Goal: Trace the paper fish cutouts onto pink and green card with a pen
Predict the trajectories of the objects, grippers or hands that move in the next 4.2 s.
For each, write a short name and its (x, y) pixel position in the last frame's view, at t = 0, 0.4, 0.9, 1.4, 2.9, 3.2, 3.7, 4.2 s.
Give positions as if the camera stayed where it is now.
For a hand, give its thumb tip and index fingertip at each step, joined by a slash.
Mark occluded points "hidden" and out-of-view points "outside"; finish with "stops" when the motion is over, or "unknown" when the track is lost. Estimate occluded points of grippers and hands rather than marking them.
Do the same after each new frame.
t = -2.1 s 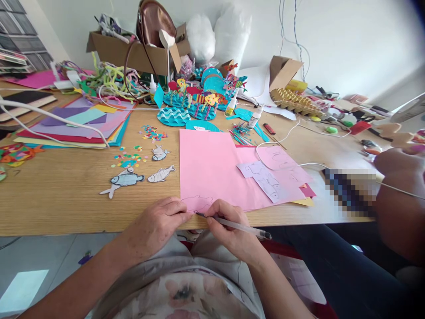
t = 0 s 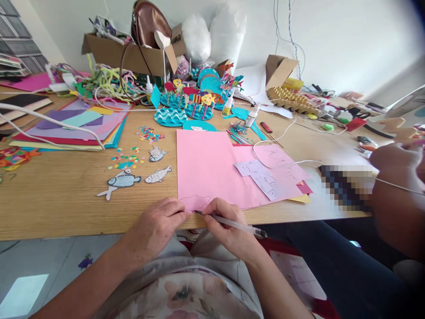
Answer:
clear ballpoint pen: (231, 223) (232, 223) (232, 224) (233, 223) (221, 221) (223, 222) (225, 222) (222, 219)
left hand: (183, 217)/(191, 217) (183, 217)/(191, 217) (182, 217)/(191, 217) (182, 216)/(191, 218) (185, 211)/(196, 208) stops
right hand: (208, 216)/(207, 220) (208, 216)/(208, 220) (210, 217)/(209, 221) (209, 214)/(208, 217) (202, 207)/(199, 208) (205, 208)/(201, 208) (207, 208)/(204, 209) (204, 207)/(200, 207)

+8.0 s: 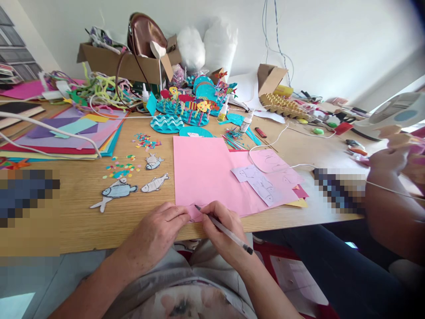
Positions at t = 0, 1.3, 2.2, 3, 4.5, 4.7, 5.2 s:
clear ballpoint pen: (223, 229) (222, 227) (222, 226) (236, 232) (219, 228) stops
left hand: (183, 221)/(194, 217) (182, 221)/(194, 217) (181, 220)/(193, 217) (183, 227)/(195, 226) (174, 223)/(182, 224) (174, 227)/(184, 222) (53, 204)/(64, 201)
right hand: (206, 215)/(202, 216) (205, 214)/(201, 214) (205, 213)/(201, 215) (215, 214)/(213, 213) (197, 216)/(194, 221) stops

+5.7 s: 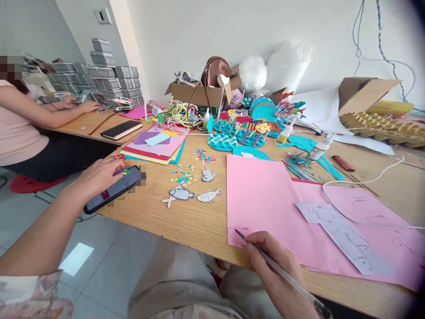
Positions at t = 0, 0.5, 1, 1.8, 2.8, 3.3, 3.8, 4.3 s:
clear ballpoint pen: (277, 269) (276, 269) (276, 269) (276, 270) (293, 272) (283, 268) (279, 271) (274, 268)
black smartphone with lit screen: (115, 188) (112, 188) (117, 189) (125, 190) (133, 185) stops
right hand: (249, 242)/(247, 249) (247, 243)/(246, 248) (247, 243)/(246, 247) (247, 244)/(244, 246) (257, 242)/(254, 248) (255, 244)/(251, 247) (253, 247)/(251, 248) (252, 245)/(249, 246)

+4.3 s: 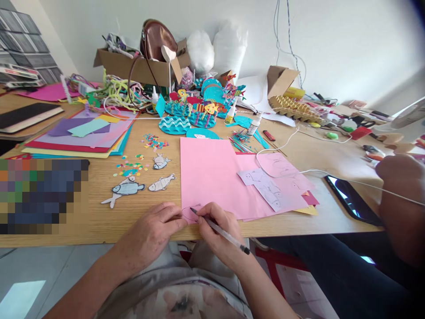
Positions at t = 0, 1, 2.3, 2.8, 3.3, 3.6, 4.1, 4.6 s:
right hand: (202, 218)/(199, 220) (205, 226)/(203, 230) (205, 224)/(204, 229) (202, 218)/(199, 220) (205, 226)/(204, 230) (204, 219)/(203, 224) (204, 221)/(202, 224) (206, 226)/(204, 230)

